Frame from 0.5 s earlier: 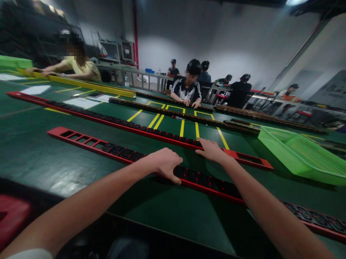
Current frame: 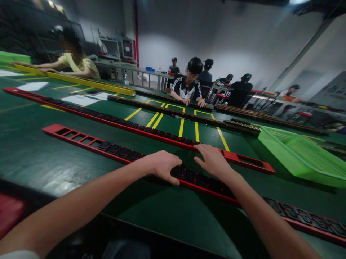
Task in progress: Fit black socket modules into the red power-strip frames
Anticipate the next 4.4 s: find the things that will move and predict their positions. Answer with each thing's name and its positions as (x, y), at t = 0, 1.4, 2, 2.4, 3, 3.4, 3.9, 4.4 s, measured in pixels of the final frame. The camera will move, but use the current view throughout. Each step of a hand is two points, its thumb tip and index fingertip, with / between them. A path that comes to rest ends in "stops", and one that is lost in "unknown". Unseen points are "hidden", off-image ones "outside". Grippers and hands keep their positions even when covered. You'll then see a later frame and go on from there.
long red power-strip frame with black sockets: (183, 176) (190, 178) (184, 163) (183, 157) (182, 157) (182, 157) (179, 158) (176, 156)
left hand: (179, 184)/(175, 169) (185, 184)/(186, 169) (173, 165)/(173, 155) (170, 151)/(169, 148) (172, 149)/(172, 148) (176, 152)/(176, 150) (175, 152)/(175, 150) (171, 150)/(173, 150)
right hand: (195, 156)/(194, 146) (193, 161)/(191, 160) (192, 175)/(194, 163) (191, 165)/(192, 153) (190, 164)/(191, 154) (189, 165)/(190, 153) (189, 167)/(189, 153) (186, 166)/(185, 152)

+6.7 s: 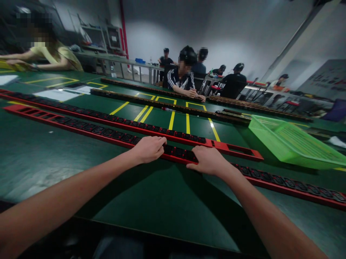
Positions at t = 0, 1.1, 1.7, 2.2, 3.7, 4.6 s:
long red power-strip frame with black sockets: (162, 152) (146, 146) (147, 149) (146, 149) (133, 143) (135, 143)
left hand: (162, 146)/(163, 145) (159, 145)/(158, 145) (167, 153)/(168, 148) (167, 153)/(167, 147) (158, 154)/(156, 144) (152, 139)/(148, 143)
right hand: (187, 164)/(194, 157) (182, 163)/(187, 154) (180, 164)/(184, 152) (194, 168)/(197, 158) (188, 159)/(190, 152) (181, 160)/(184, 150)

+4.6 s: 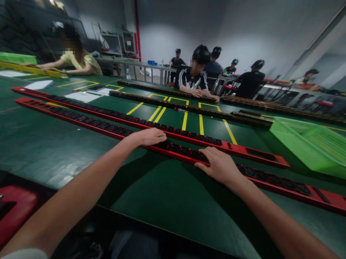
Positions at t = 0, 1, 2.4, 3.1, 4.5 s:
left hand: (167, 140)/(163, 144) (175, 144)/(173, 146) (185, 154)/(186, 150) (185, 156)/(189, 155) (185, 163)/(195, 158)
right hand: (196, 163)/(199, 153) (199, 165)/(203, 156) (199, 165)/(201, 155) (199, 166)/(194, 153) (201, 166)/(202, 160)

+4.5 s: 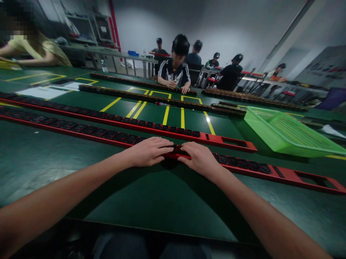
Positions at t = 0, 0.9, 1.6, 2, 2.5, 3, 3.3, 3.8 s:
long red power-strip frame with black sockets: (125, 141) (110, 138) (109, 137) (110, 138) (112, 137) (114, 137) (108, 137) (110, 137)
left hand: (164, 157)/(174, 151) (141, 149)/(142, 139) (157, 152)/(156, 145) (160, 153)/(169, 145) (160, 154)/(167, 146) (160, 155)/(167, 143) (159, 155)/(165, 137) (161, 157)/(167, 139)
right hand: (179, 158)/(181, 152) (181, 159)/(178, 144) (181, 159)/(175, 143) (180, 158)/(173, 145) (181, 159)/(174, 145) (193, 160)/(179, 146) (182, 160)/(174, 148) (181, 161)/(173, 149)

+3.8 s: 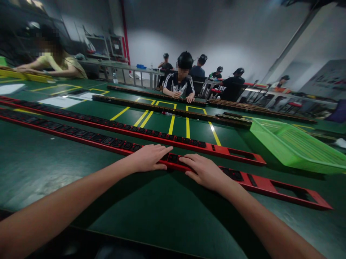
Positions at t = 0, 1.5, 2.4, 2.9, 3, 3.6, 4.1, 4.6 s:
long red power-strip frame with black sockets: (119, 146) (113, 147) (108, 144) stops
left hand: (166, 168)/(172, 149) (169, 171)/(179, 155) (165, 167)/(169, 146) (167, 167)/(180, 157) (167, 167)/(180, 157) (167, 167)/(180, 157) (168, 167)/(177, 153) (168, 167)/(177, 153)
right hand: (186, 172)/(178, 160) (185, 177)/(180, 165) (187, 172)/(180, 160) (188, 173)/(182, 161) (188, 173)/(184, 162) (188, 173)/(185, 165) stops

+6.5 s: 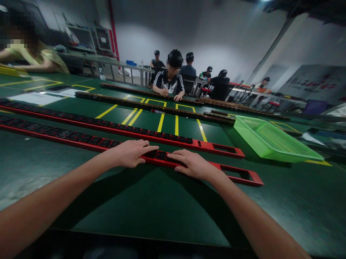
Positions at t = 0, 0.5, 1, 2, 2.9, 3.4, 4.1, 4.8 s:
left hand: (144, 159)/(159, 147) (153, 162)/(167, 153) stops
right hand: (176, 168)/(167, 155) (179, 169)/(173, 156) (179, 166)/(176, 160) (191, 159)/(179, 155) (188, 159)/(179, 155) (188, 160)/(178, 154) (181, 156)/(178, 154) (178, 166)/(176, 155)

